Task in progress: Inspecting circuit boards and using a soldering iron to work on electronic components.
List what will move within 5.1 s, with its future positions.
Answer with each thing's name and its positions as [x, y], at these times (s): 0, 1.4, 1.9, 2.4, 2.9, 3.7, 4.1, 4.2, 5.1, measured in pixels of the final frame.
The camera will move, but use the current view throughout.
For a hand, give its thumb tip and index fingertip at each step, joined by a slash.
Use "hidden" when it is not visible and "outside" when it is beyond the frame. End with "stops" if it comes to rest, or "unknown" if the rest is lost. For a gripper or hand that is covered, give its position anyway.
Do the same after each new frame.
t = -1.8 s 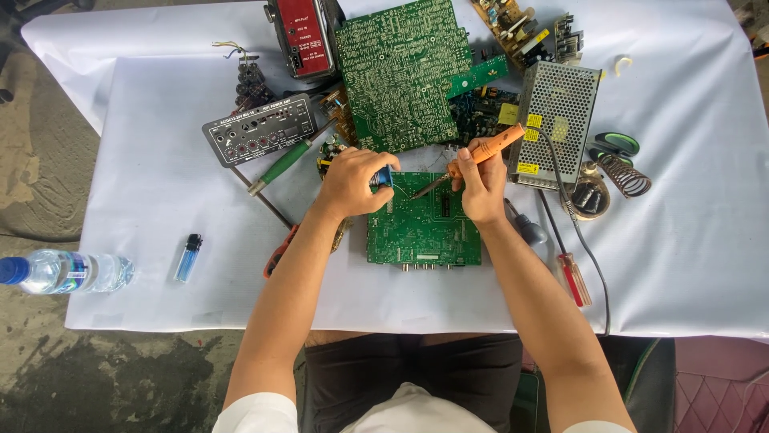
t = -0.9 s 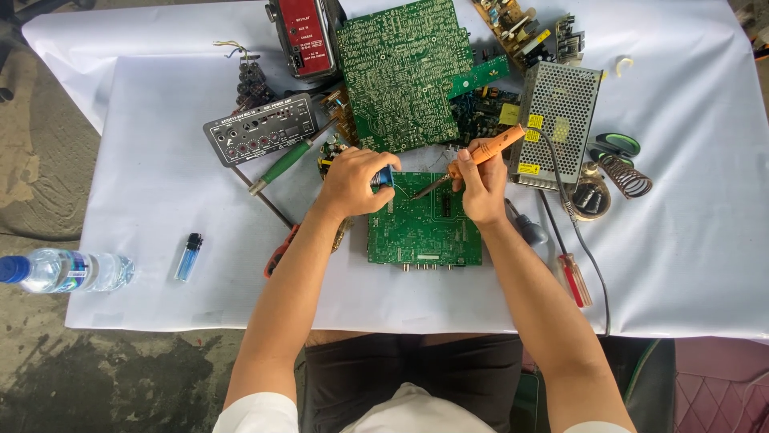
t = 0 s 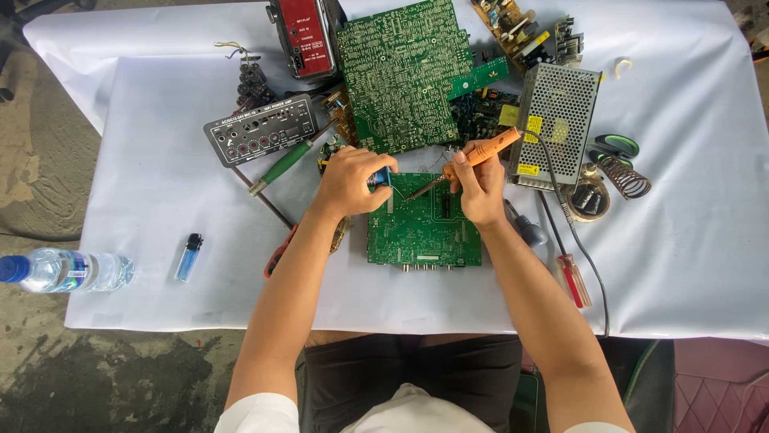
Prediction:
orange soldering iron: [473, 158] [475, 160] [480, 162] [480, 163] [459, 169] [452, 172] stops
blue and yellow solder wire spool: [379, 177] [380, 167] [396, 166] [401, 185] [394, 176] [393, 168] [401, 178] [403, 182] [404, 194]
left hand: [381, 188]/[394, 174] [383, 180]/[398, 156] [405, 177]/[420, 146] [411, 186]/[415, 155] [404, 180]/[398, 148] [409, 181]/[389, 140] [421, 184]/[406, 152] [423, 186]/[411, 156] [421, 204]/[414, 178]
right hand: [463, 152]/[460, 155] [471, 149]/[469, 154] [476, 151]/[473, 156] [475, 155]/[473, 152] [437, 175]/[447, 162] [435, 174]/[443, 168] [429, 176]/[437, 171] stops

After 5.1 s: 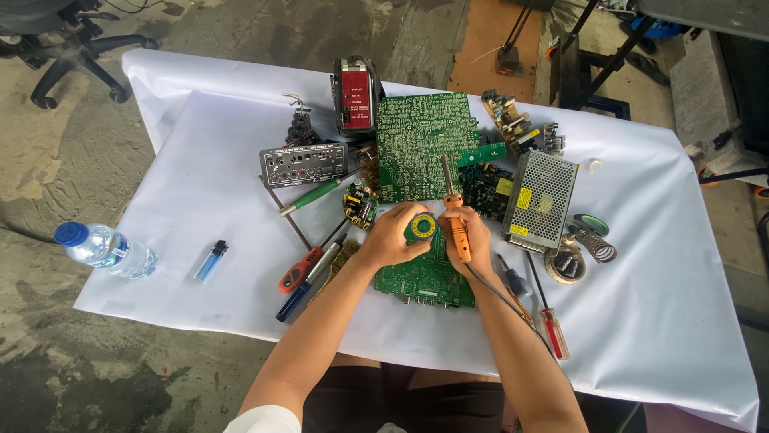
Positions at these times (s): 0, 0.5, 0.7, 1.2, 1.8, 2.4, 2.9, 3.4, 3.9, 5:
orange soldering iron: [457, 218] [462, 214] [460, 215] [460, 215] [459, 216] [477, 213] [498, 224] [508, 229] stops
blue and yellow solder wire spool: [419, 227] [423, 220] [425, 217] [420, 213] [418, 209] [422, 222] stops
left hand: [433, 239]/[430, 216] [437, 227]/[435, 211] [436, 228]/[433, 210] [428, 220]/[424, 213] [429, 213]/[420, 206] [434, 230]/[423, 218] [431, 233]/[423, 222] stops
right hand: [441, 220]/[449, 215] [449, 217]/[457, 211] [449, 217]/[455, 210] [449, 217]/[454, 211] [449, 219]/[454, 214] [470, 208]/[469, 209] [516, 203]/[486, 221] [523, 203]/[499, 228] stops

